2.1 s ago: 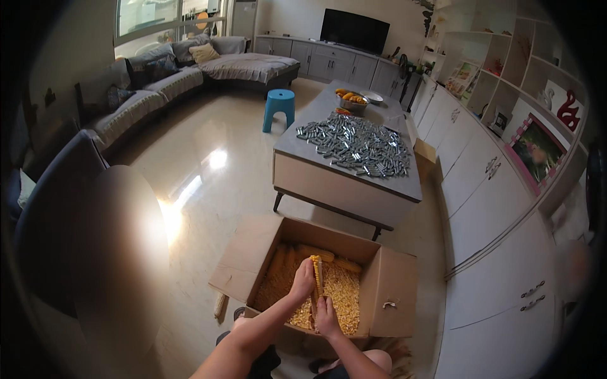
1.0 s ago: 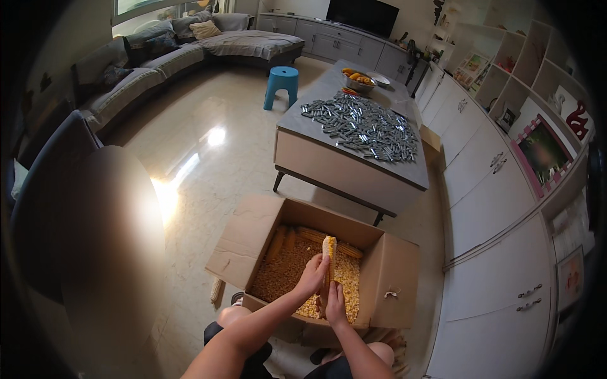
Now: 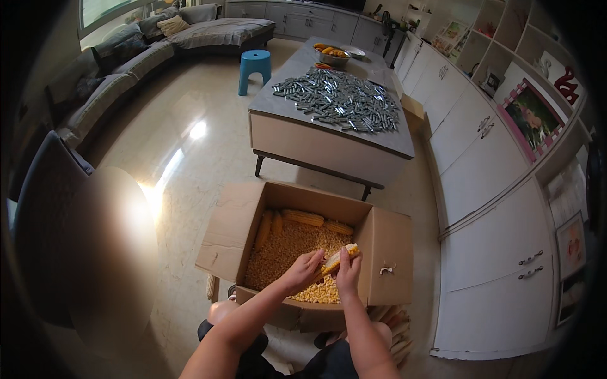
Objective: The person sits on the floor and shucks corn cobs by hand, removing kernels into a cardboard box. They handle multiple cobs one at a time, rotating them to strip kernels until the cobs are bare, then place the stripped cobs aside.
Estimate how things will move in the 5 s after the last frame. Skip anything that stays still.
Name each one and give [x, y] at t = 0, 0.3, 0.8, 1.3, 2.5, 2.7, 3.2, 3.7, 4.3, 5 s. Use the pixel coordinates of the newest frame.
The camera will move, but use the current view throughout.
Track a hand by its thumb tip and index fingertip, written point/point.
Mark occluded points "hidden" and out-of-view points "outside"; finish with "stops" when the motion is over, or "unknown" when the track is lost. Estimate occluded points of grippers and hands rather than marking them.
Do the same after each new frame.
left hand: [325, 255]/[326, 265] [328, 261]/[325, 262] [327, 263]/[327, 264] [322, 255]/[319, 267] [320, 259]/[319, 259] [317, 253]/[322, 258] [312, 249]/[319, 256] [312, 250]/[315, 258] [313, 250]/[320, 250] [319, 255]/[322, 249]
right hand: [344, 250]/[345, 251] [349, 249]/[350, 251] [359, 247]/[359, 251] [359, 248]/[360, 251] [368, 245]/[367, 251] [371, 244]/[369, 250] [370, 244]/[362, 252] stops

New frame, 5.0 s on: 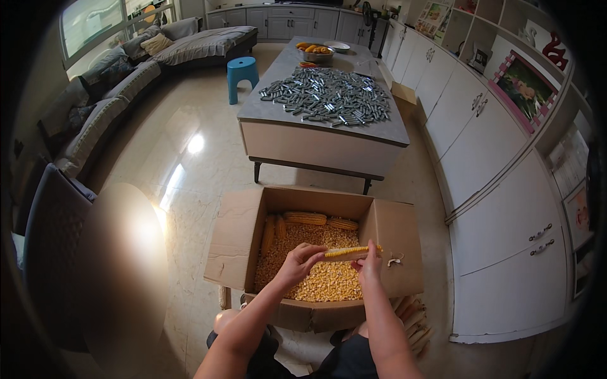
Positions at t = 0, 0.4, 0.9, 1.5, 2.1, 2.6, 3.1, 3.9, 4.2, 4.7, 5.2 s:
partly shelled corn cob: [344, 254] [342, 256] [343, 257] [339, 260] [337, 256] [334, 253] stops
left hand: [322, 254]/[325, 248] [311, 243]/[317, 252] [321, 258]/[321, 252] [328, 266]/[325, 266] [327, 270]/[325, 254] [323, 267]/[321, 251] stops
right hand: [371, 240]/[366, 247] [370, 241]/[366, 246] [368, 240]/[366, 247] [357, 242]/[359, 247] [350, 239]/[353, 244] [340, 241]/[345, 246] [335, 245]/[341, 245] [354, 237]/[349, 244] [365, 233]/[353, 247] [356, 235]/[346, 245] [358, 236]/[349, 239]

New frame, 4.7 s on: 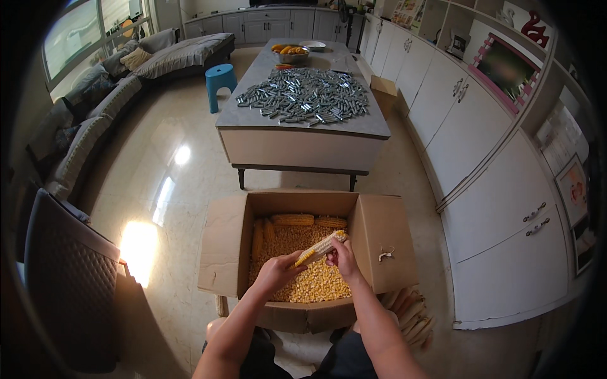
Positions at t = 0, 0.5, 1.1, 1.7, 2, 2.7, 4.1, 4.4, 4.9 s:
partly shelled corn cob: [318, 250] [320, 252] [316, 258] [313, 260] [318, 262] [315, 267] [320, 278] [318, 277] [311, 280]
left hand: [305, 268]/[303, 253] [308, 271]/[306, 254] [302, 278]/[299, 261] [297, 282]/[294, 266] [304, 282]/[300, 266] [314, 281]/[308, 267] [317, 285]/[309, 279] [314, 275]/[305, 278] [298, 260]/[293, 267]
right hand: [340, 233]/[331, 244] [343, 234]/[335, 238] [340, 232]/[326, 244] [340, 233]/[321, 247] [342, 234]/[326, 246] [314, 267]/[319, 254] [321, 258]/[329, 262] [323, 258]/[335, 269] [316, 262]/[329, 272]

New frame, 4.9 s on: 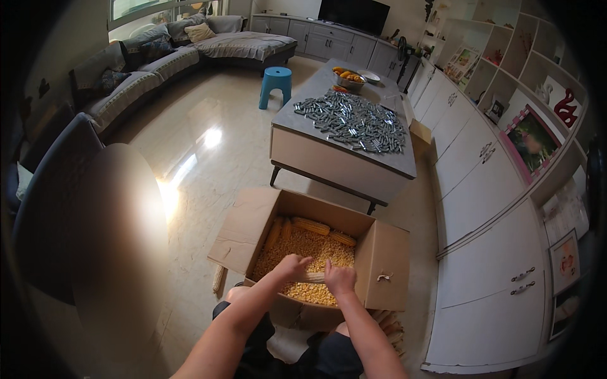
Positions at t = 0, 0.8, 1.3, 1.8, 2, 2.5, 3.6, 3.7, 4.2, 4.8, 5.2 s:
partly shelled corn cob: [317, 278] [343, 259] [419, 299] [387, 334] [382, 340] hidden hidden hidden hidden hidden hidden
full yellow corn cob: [311, 226] [311, 226] [311, 226] [311, 226] [311, 226] [311, 226] [310, 232] [310, 233] [317, 263] [325, 249] [324, 247]
left hand: [312, 257]/[304, 263] [297, 245]/[290, 245] [292, 255]/[285, 249] [294, 262]/[287, 254] [297, 266]/[290, 256] [301, 258]/[295, 248] [280, 256]/[276, 241] [279, 256]/[275, 241] [291, 255]/[284, 247] [323, 266]/[320, 251] [332, 253]/[329, 241]
right hand: [328, 262]/[335, 275] [350, 257]/[339, 263] [416, 303]/[415, 301] [377, 339]/[385, 336] [370, 339]/[376, 336] [405, 309]/[411, 305] [317, 243]/[322, 231] [315, 244]/[321, 232] [315, 270]/[324, 267] [343, 249]/[335, 248] [342, 239]/[342, 232]

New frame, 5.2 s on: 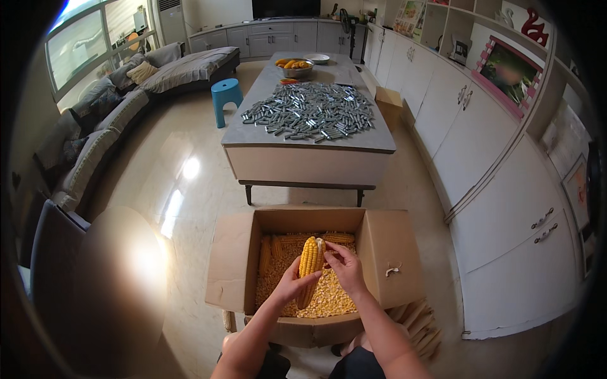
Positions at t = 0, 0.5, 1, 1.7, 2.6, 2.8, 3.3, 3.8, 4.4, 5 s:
full yellow corn cob: [308, 269] [307, 276] [305, 277] [310, 279] [309, 287] [311, 287] [311, 280] stops
left hand: [320, 272]/[315, 257] [296, 265]/[319, 267] [293, 264]/[317, 267] [300, 265]/[322, 271] [318, 287]/[315, 272] [320, 285]/[317, 272] [321, 282]/[315, 264] [323, 287]/[311, 269] [322, 287]/[307, 272] [320, 288]/[304, 274]
right hand: [327, 254]/[326, 244] [324, 255]/[319, 252] [333, 251]/[327, 251] [341, 248]/[338, 249] [434, 297]/[433, 298] [430, 284]/[433, 282] [325, 263]/[326, 247] [323, 256]/[312, 250] [320, 253]/[312, 252] [321, 249]/[309, 253]

